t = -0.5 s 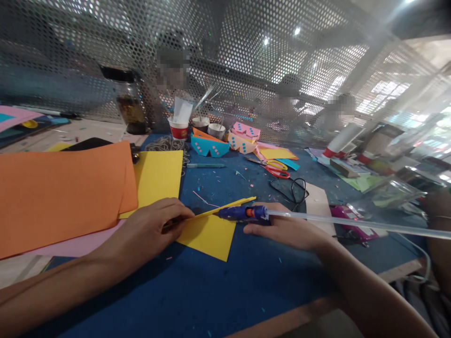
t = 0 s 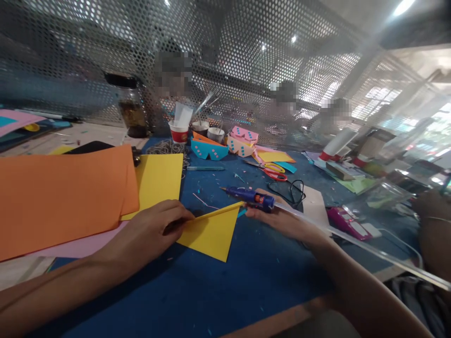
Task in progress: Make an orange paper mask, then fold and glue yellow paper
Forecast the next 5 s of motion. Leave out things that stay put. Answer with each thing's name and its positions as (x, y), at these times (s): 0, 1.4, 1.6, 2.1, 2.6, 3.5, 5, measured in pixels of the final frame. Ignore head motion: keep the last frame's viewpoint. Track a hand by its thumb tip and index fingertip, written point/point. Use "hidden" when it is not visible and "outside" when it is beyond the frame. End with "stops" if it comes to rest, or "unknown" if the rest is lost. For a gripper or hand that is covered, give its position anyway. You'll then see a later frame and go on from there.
folded yellow paper triangle: (213, 232) (203, 242) stops
left hand: (182, 222)/(192, 222) (178, 221)/(187, 222) (178, 220)/(187, 223) (180, 221)/(192, 222) (173, 225)/(189, 225) (166, 229)/(184, 235) (165, 228)/(192, 229)
right hand: (247, 212)/(247, 207) (218, 223)/(215, 217) (218, 220)/(216, 217) (220, 215)/(222, 219) (223, 219)/(223, 224) (227, 226)/(223, 227) (221, 224)/(207, 224)

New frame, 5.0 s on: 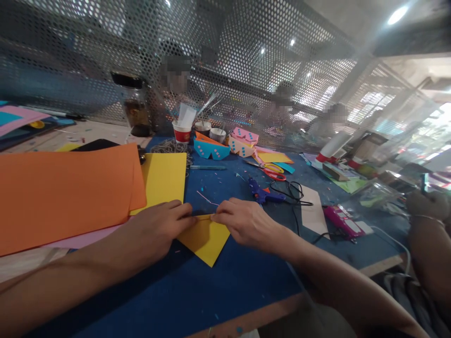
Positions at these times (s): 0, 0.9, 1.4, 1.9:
right hand: (225, 220)/(211, 220) (232, 213)/(224, 212) (228, 214)/(229, 213) (229, 206)/(227, 208)

